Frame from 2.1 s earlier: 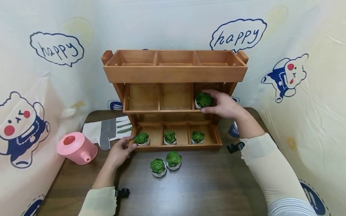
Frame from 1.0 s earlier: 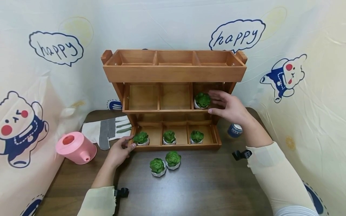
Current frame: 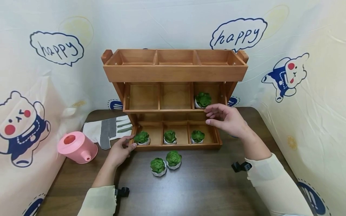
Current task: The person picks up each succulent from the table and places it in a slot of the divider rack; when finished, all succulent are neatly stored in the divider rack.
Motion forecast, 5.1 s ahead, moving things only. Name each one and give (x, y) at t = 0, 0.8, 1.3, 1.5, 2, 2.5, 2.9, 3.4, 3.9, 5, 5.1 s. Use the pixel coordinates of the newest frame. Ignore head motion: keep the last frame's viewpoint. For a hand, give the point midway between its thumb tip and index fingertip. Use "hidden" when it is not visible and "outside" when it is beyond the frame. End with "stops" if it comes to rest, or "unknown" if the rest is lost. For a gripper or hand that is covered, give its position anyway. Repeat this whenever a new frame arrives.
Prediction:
green succulent in white pot: (174, 160) (174, 160) (174, 160) (174, 160) (174, 160) (174, 160) (174, 160) (174, 159) (174, 160) (178, 152) (179, 150)
right hand: (202, 116) (189, 130) (182, 138) (179, 142) (173, 149) (168, 156) (167, 158) (167, 159) (167, 162) (171, 153) (172, 152)

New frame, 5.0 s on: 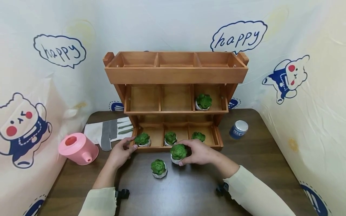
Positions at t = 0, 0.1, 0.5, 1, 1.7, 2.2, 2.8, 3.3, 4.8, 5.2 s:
green succulent in white pot: (178, 154) (179, 152) (181, 143) (179, 137) (175, 124) (173, 115) (171, 103) stops
right hand: (171, 155) (172, 153) (175, 146) (172, 139) (169, 126) (166, 118) (167, 105) (165, 101) (166, 102) (169, 103)

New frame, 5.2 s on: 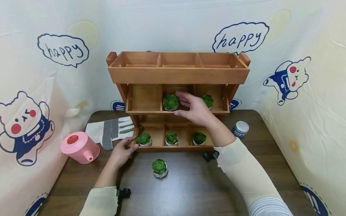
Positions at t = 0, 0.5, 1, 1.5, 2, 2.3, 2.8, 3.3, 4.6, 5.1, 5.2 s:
right hand: (170, 102) (174, 107) (173, 114) (169, 124) (162, 136) (159, 143) (153, 155) (151, 164) (153, 168) stops

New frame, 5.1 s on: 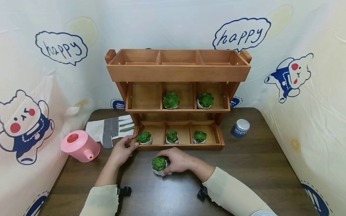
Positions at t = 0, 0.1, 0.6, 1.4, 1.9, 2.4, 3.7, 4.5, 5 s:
green succulent in white pot: (159, 165) (159, 164) (157, 159) (155, 148) (153, 141) (149, 134) (137, 105) (135, 99) (135, 100)
right hand: (153, 167) (152, 166) (150, 160) (148, 150) (146, 143) (142, 136) (132, 105) (129, 99) (130, 100)

